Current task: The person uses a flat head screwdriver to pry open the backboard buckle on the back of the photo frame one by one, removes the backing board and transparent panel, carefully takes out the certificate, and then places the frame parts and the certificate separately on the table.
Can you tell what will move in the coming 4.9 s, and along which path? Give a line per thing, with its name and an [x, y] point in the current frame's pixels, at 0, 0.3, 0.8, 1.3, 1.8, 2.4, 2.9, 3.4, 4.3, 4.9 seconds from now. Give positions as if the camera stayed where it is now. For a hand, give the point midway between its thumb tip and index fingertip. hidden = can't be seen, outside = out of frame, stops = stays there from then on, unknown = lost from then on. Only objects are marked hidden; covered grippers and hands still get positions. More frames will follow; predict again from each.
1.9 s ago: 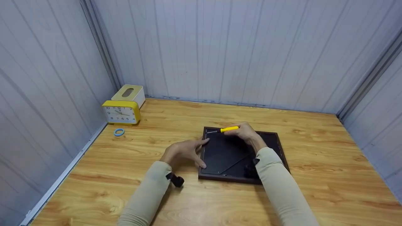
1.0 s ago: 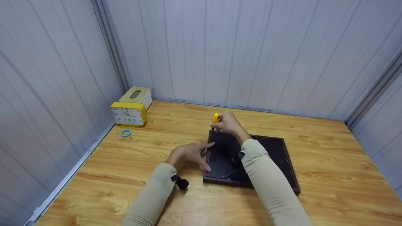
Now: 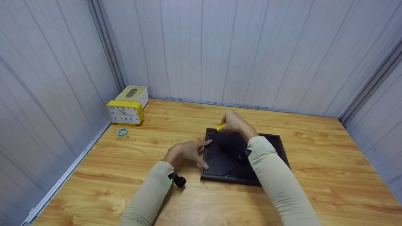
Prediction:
yellow-handled screwdriver: [219, 128] [247, 129] [287, 161] [281, 149] [264, 177] [276, 165] [280, 161] [267, 150] [247, 131] [243, 135]
dark brown photo frame: [244, 157] [244, 157] [246, 157] [243, 161] [243, 161] [249, 166] [251, 169] stops
black backing board with stand: [242, 156] [242, 156] [246, 156] [243, 161] [244, 160] [249, 166] [251, 168] stops
left hand: [209, 152] [209, 151] [208, 150] [208, 177] [200, 139] [216, 162] [220, 166] [222, 169] [221, 160] [222, 157]
right hand: [218, 130] [245, 133] [279, 161] [276, 153] [260, 174] [273, 162] [275, 163] unknown

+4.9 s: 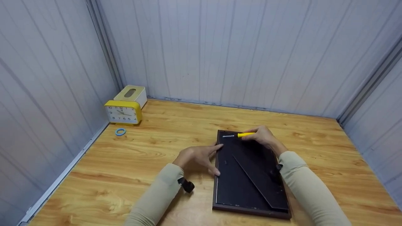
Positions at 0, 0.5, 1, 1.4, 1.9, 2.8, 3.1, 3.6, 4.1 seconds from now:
yellow-handled screwdriver: [241, 135] [238, 134] [238, 134] [233, 120] [221, 117] [265, 134] [281, 159] [289, 160] [311, 168]
right hand: [240, 134] [239, 134] [237, 134] [228, 125] [217, 123] [258, 139] [268, 160] [282, 160] [306, 169]

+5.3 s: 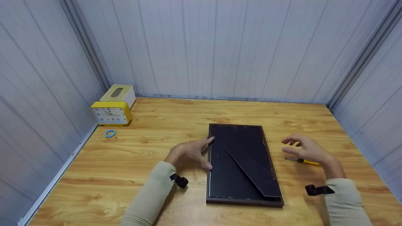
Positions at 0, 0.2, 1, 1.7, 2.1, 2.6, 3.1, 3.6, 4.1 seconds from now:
black backing board with stand: [241, 162] [241, 162] [242, 159] [242, 159] [231, 140] [228, 131] [228, 131] [246, 114] [298, 104]
right hand: [280, 144] [262, 149] [256, 158] [251, 159] [254, 148] [254, 145] [256, 140] [272, 128] [317, 118]

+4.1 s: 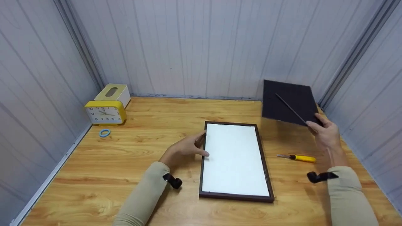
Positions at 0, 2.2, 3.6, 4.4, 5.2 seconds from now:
dark brown photo frame: [234, 160] [234, 160] [227, 166] stops
black backing board with stand: [290, 103] hidden [281, 129] stops
white certificate with red border: [234, 159] [234, 159] [226, 163] [228, 161] [260, 127]
left hand: [205, 140] [203, 139] [201, 150] [201, 148] [199, 137]

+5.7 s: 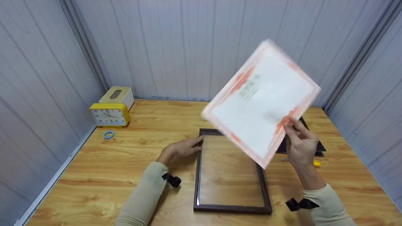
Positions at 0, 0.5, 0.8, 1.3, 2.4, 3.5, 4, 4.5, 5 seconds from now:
white certificate with red border: [261, 104] [254, 96] [243, 119] [235, 116] [227, 117] stops
right hand: [286, 119] [256, 113] [242, 122] [231, 120] [220, 120] [219, 125] [246, 143] [248, 148] [252, 144]

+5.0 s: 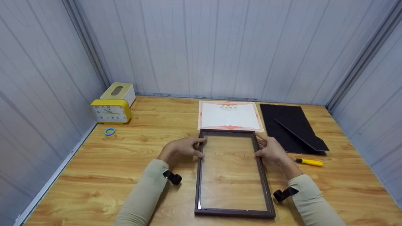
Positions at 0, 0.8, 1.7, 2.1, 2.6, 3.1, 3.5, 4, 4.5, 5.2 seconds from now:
transparent panel: [232, 171] [233, 169] [232, 170] [231, 171] [232, 170] [229, 163] [191, 137] [162, 134] [167, 135] [168, 138]
left hand: [204, 145] [203, 143] [204, 152] [204, 153] [208, 140] [211, 135] [172, 107] [142, 109] [150, 120] [168, 123]
right hand: [253, 142] [254, 144] [251, 144] [250, 150] [252, 144] [254, 142] stops

